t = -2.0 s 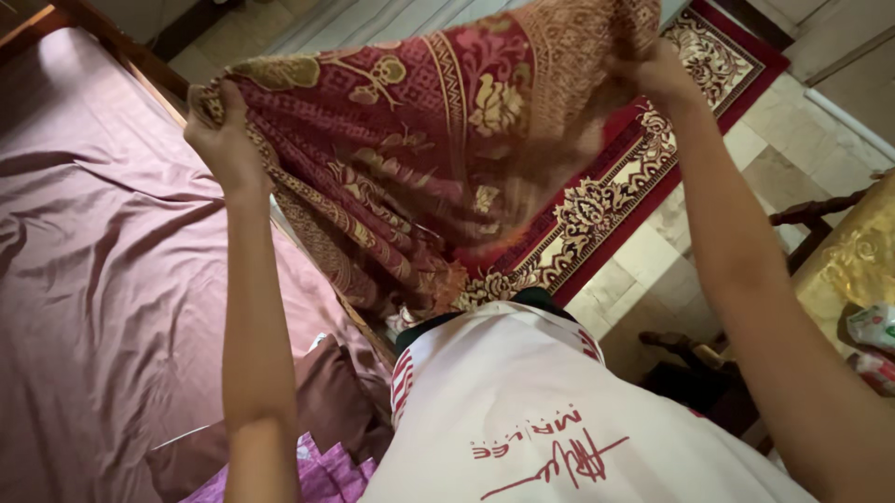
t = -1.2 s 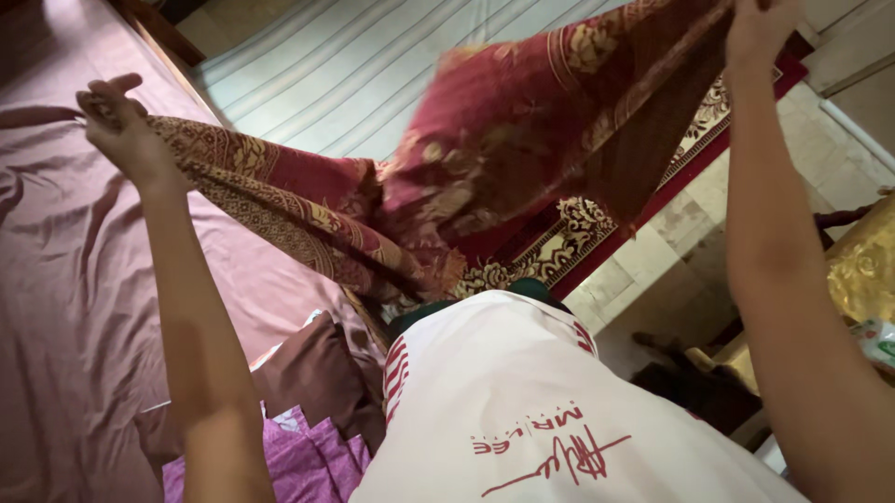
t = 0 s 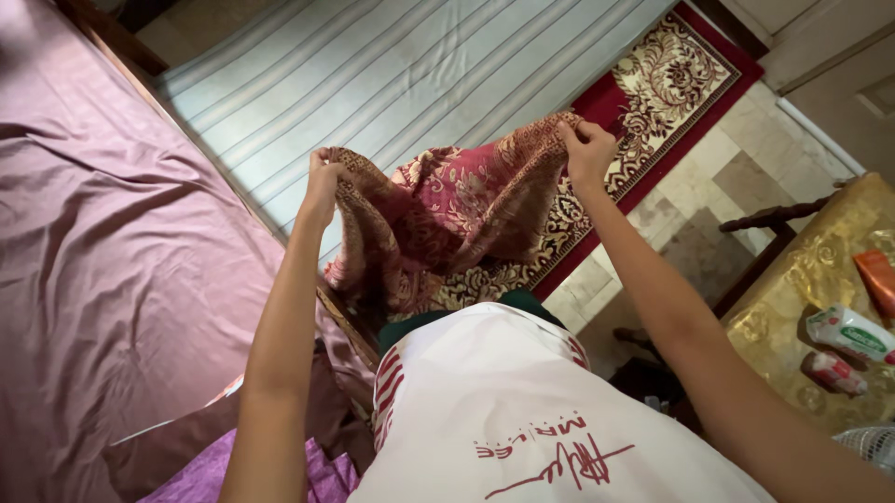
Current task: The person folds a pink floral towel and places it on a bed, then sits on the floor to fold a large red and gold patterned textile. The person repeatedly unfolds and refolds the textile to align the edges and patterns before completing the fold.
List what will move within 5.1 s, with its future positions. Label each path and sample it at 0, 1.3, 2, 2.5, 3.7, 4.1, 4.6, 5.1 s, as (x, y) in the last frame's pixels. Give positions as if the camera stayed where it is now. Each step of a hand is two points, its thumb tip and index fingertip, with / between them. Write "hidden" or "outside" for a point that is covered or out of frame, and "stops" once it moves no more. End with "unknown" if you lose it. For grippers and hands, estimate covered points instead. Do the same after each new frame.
red and gold fringed floral blanket: (447, 217) (443, 207) (421, 185) (443, 189) (437, 225) (427, 185) (509, 222) (562, 213)
left hand: (346, 170)/(333, 153) (271, 154)/(273, 169) (80, 66)/(113, 77) (391, 141)/(400, 137) (452, 181)/(450, 172) (463, 206)/(475, 191) (516, 161)/(524, 140) (632, 131)/(601, 101)
right hand: (563, 123)/(572, 129) (632, 93)/(637, 93) (725, 34)/(734, 15) (496, 143)/(504, 144) (460, 169)/(457, 163) (506, 154)/(492, 161) (631, 78)/(630, 112) outside/(726, 36)

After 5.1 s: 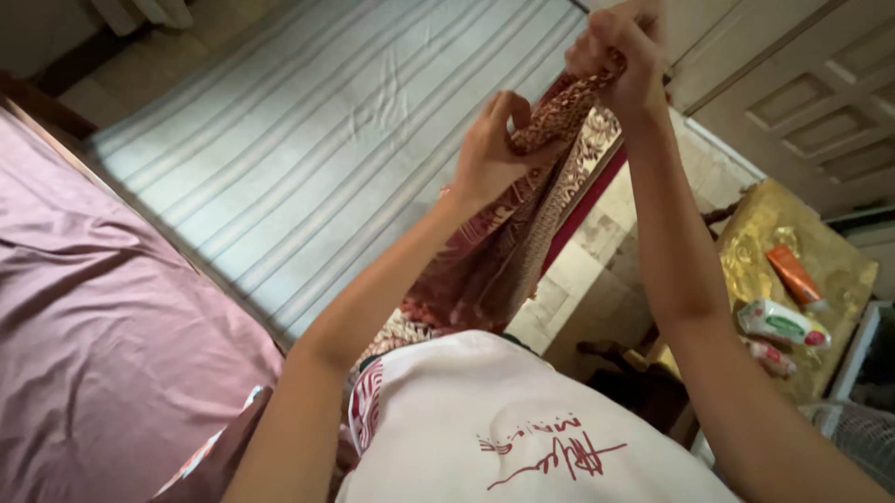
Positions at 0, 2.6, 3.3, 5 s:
red and gold fringed floral blanket: (506, 224) (464, 205) (375, 261) (436, 214)
left hand: (557, 145)/(527, 122) (274, 291)/(270, 288) (390, 186)/(405, 181) (363, 246)/(365, 256)
right hand: (602, 18)/(617, 61) outside (414, 202)/(404, 151) (496, 118)/(494, 109)

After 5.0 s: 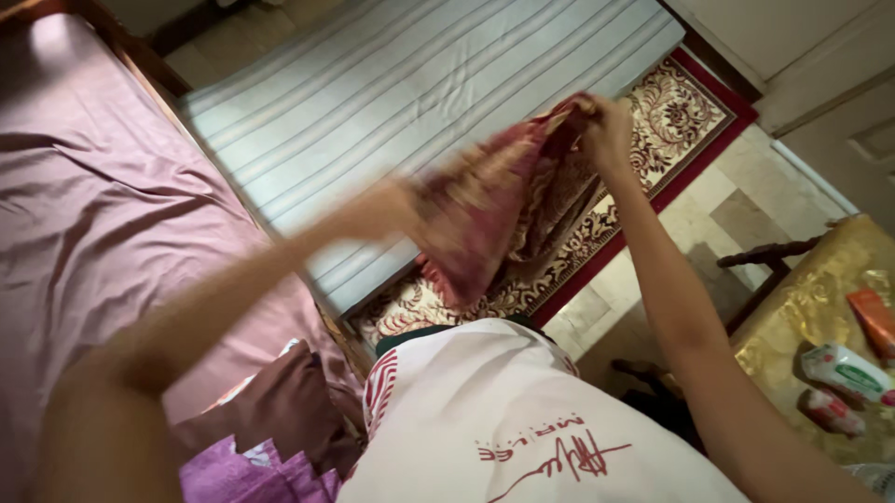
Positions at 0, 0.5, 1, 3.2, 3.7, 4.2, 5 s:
red and gold fringed floral blanket: (496, 203) (450, 193) (434, 236) (427, 116) (426, 139) (418, 170) (327, 21)
left hand: (422, 221)/(422, 231) (203, 176)/(204, 164) (218, 218)/(223, 210) (79, 54)/(72, 55) (50, 71)/(62, 68) (131, 51)/(134, 36) (38, 297)/(34, 282)
right hand: (574, 115)/(574, 104) (746, 118)/(751, 126) (639, 202)/(632, 182) unknown

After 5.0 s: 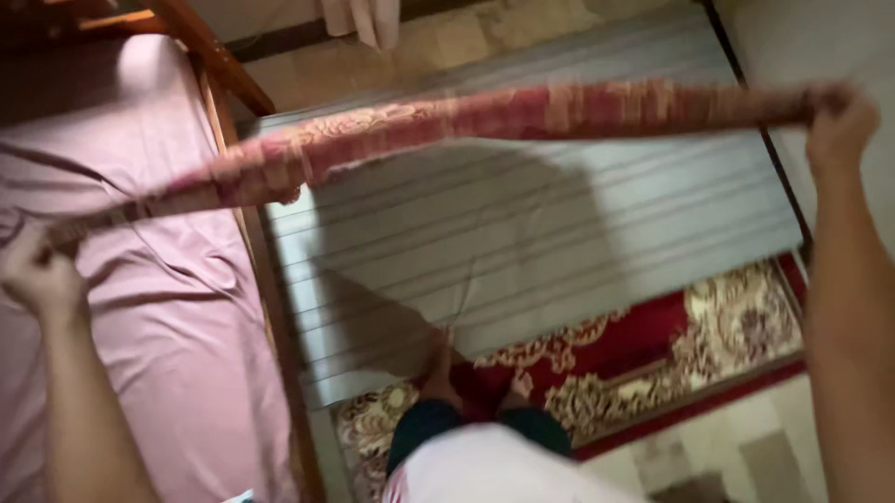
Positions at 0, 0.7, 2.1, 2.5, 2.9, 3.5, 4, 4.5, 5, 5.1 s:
red and gold fringed floral blanket: (427, 123) (401, 262) (390, 274) (408, 278) (427, 259) (381, 233) (370, 211) (346, 218) (341, 219) (339, 220)
left hand: (67, 246)/(73, 233) (255, 410)/(259, 408) (348, 369)/(346, 371) (335, 357)/(333, 358) (316, 363)/(316, 364) (282, 298)/(285, 304) (273, 235)/(271, 238) (272, 232)/(265, 218) (279, 241)/(276, 235) (274, 240)/(272, 231)
right hand: (825, 102)/(812, 98) (596, 252)/(584, 245) (554, 256)/(571, 234) (509, 240)/(514, 229) (410, 253)/(409, 248) (328, 222)/(327, 220) (299, 215)/(297, 210) (290, 223)/(290, 218) (283, 187)/(289, 172) (286, 185)/(287, 170)

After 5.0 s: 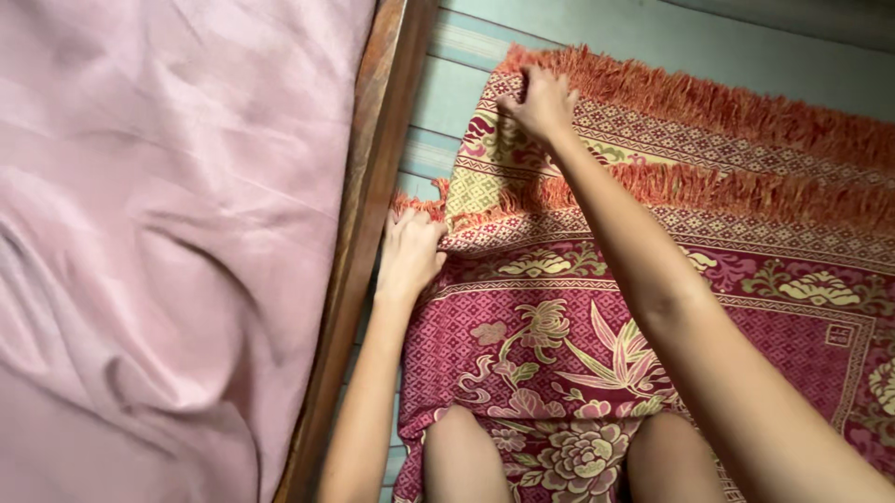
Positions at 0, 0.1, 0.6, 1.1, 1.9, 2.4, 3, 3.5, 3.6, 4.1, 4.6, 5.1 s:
red and gold fringed floral blanket: (601, 314) (598, 316) (701, 333) outside outside outside outside outside outside outside outside outside
left hand: (438, 254)/(440, 236) (431, 249)/(438, 227) (433, 287)/(439, 277) (509, 389)/(492, 371) (540, 474)/(573, 470) outside/(577, 481) outside/(527, 484) outside outside (570, 494)/(574, 486) outside/(551, 491) (510, 430)/(513, 428)
right hand: (498, 103)/(528, 75) (506, 104)/(531, 70) (499, 214)/(498, 188) (668, 433)/(691, 436) outside outside outside outside outside outside outside outside

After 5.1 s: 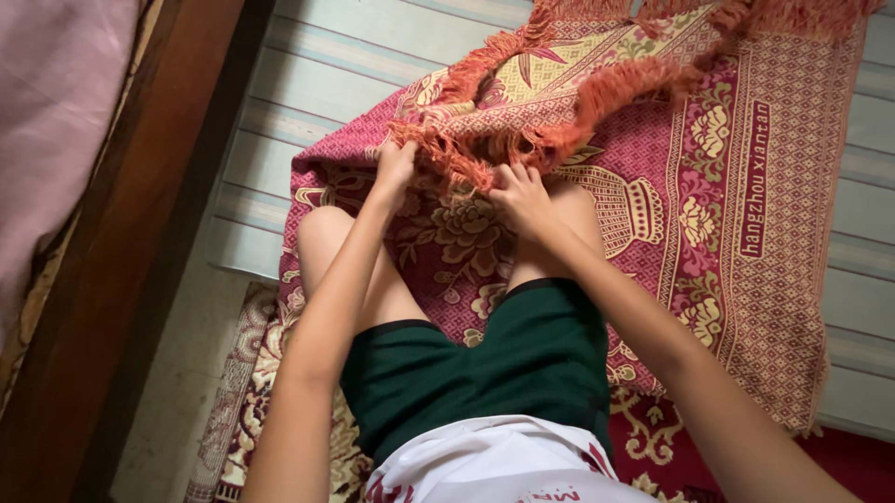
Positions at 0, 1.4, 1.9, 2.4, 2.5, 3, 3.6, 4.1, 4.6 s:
red and gold fringed floral blanket: (608, 175) (602, 185) (544, 170) (518, 147) (522, 145) (543, 60) hidden outside hidden
left hand: (413, 143)/(417, 152) (396, 93)/(412, 77) (307, 284)/(317, 288) (304, 257)/(314, 270) (295, 246)/(299, 265) (221, 65)/(254, 77) unknown
right hand: (492, 208)/(497, 198) (470, 101)/(459, 109) (527, 100)/(522, 98) (523, 79)/(525, 86) (522, 79)/(517, 85) outside unknown

